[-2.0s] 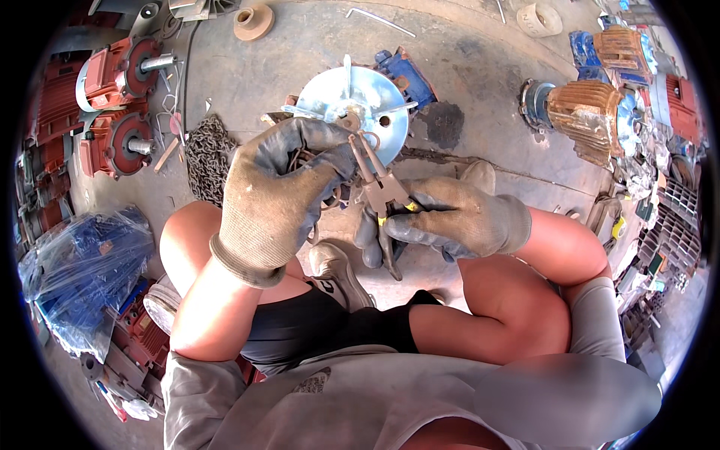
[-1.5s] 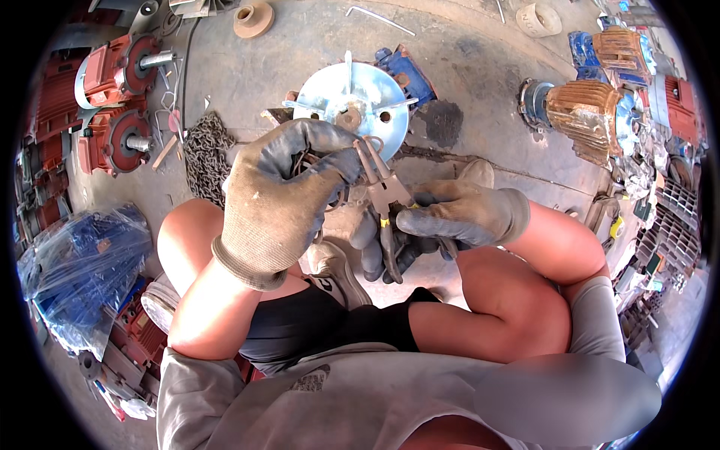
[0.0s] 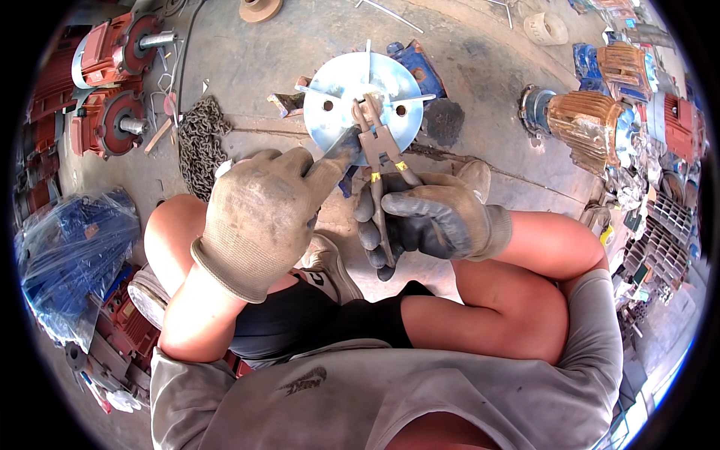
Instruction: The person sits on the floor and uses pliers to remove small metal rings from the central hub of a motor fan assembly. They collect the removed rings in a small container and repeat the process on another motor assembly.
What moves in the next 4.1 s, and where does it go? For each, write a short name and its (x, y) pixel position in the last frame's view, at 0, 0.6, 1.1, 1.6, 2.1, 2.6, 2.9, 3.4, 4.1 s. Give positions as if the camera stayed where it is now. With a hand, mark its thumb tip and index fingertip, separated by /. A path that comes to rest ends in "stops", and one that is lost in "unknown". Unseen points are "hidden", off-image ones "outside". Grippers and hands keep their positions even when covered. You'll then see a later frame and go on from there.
left hand: (303, 203)/(328, 159) (293, 205)/(326, 164) (314, 192)/(337, 153) (318, 187)/(334, 148) (314, 193)/(326, 158) (312, 189)/(335, 153) (323, 194)/(336, 161) (336, 198)/(337, 167) (305, 193)/(334, 162)
right hand: (390, 198)/(359, 197) (400, 199)/(368, 214) (404, 198)/(374, 216) (399, 193)/(368, 212) (408, 204)/(374, 228) (395, 198)/(369, 212) (389, 191)/(364, 206) (391, 179)/(365, 208) (403, 173)/(374, 202)

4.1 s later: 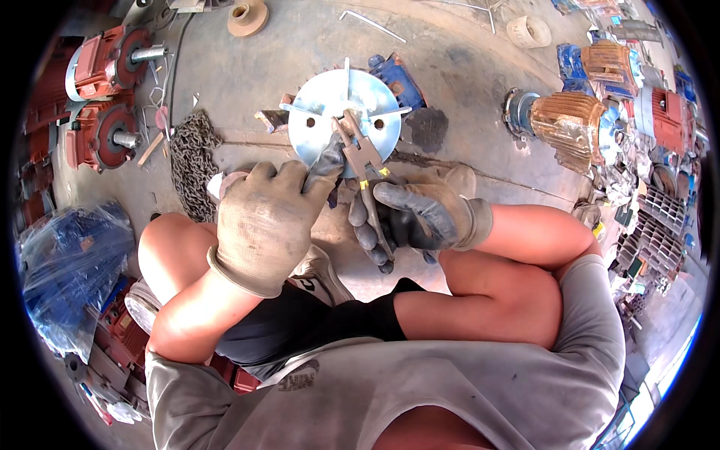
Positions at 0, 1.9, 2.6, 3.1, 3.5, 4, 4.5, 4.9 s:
circlip pliers with yellow-marked handles: (363, 157) (357, 157) (346, 176) (408, 134) (398, 128) (399, 149) (388, 153) (393, 140)
right hand: (382, 183)/(357, 212) (373, 188)/(355, 230) (383, 235)/(376, 226) (443, 167)/(430, 134) (429, 138)/(419, 116) (423, 155)/(409, 133) (407, 159)/(405, 159) (411, 145)/(405, 148)

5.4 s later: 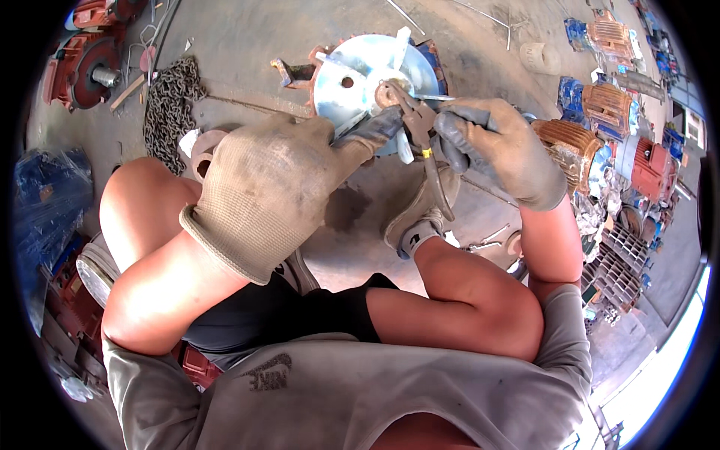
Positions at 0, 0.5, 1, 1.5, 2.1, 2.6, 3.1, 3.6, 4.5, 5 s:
circlip pliers with yellow-marked handles: (419, 121) (416, 125) (413, 152) (422, 125) (523, 139) (497, 158) (549, 187) (634, 345) (611, 350) hidden
bunch of rusty snap rings: hidden hidden (237, 161) (248, 162) (374, 182) (445, 212) (445, 218) (405, 377) (228, 194) (122, 180)
small metal snap ring: hidden hidden hidden hidden hidden hidden (498, 182) (567, 363) (631, 296) (668, 321)
left hand: (309, 175)/(357, 140) (313, 179)/(356, 144) (272, 179)/(311, 118) (267, 115)/(301, 83) (393, 126)/(408, 122) (464, 179)/(483, 128) (489, 197)/(497, 147) (501, 330)/(533, 266) (195, 38)/outside unknown
right hand: (446, 115)/(430, 123) (445, 129)/(431, 139) (436, 162)/(432, 158) (446, 127)/(435, 147) (498, 175)/(458, 162) (477, 189)/(462, 163) (519, 204)/(507, 175) (576, 395)/(599, 322) (638, 338)/(636, 270) unknown

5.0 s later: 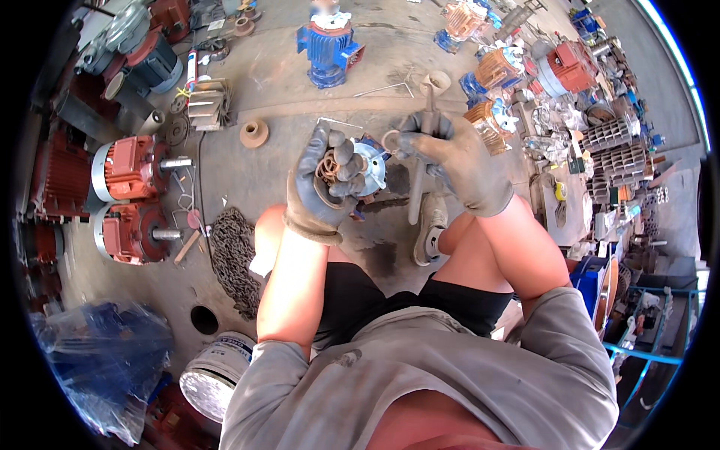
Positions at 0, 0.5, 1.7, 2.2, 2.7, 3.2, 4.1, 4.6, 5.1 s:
circlip pliers with yellow-marked handles: (429, 124) (396, 101) (536, 77) outside (352, 2) (354, 6) (349, 14) (342, 29) (343, 30)
bunch of rusty snap rings: (331, 172) (349, 129) outside (332, 6) (339, 16) (340, 7) hidden hidden hidden
small metal snap ring: (393, 141) (369, 97) hidden outside outside outside outside (333, 12) (333, 13)
left hand: (318, 133)/(342, 131) (354, 99)/(360, 89) outside (330, 1)/(337, 5) (330, 16)/(336, 19) (334, 7)/(341, 11) (335, 19)/(336, 23) (331, 25)/(325, 32) (331, 24)/(324, 30)
right hand: (409, 141)/(405, 137) (384, 92)/(369, 102) (531, 75)/(528, 73) outside outside/(345, 5) (357, 2)/(346, 7) (349, 10)/(343, 16) (344, 26)/(337, 35) (347, 27)/(340, 37)

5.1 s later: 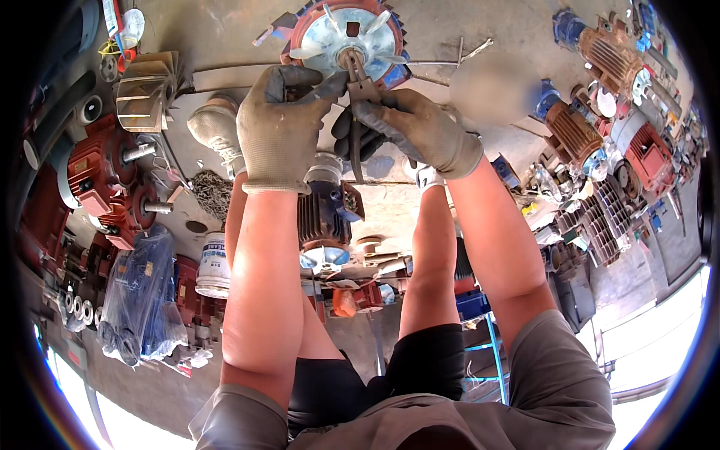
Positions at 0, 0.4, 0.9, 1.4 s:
circlip pliers with yellow-marked handles: (363, 93) (354, 121) (410, 78) (433, 191)
left hand: (337, 85)/(318, 86) (332, 102)/(316, 85) (312, 75)/(319, 86) (390, 136)/(401, 161)
right hand: (370, 115)/(353, 103) (356, 137)/(338, 135) (376, 98)/(395, 56) (422, 182)/(411, 179)

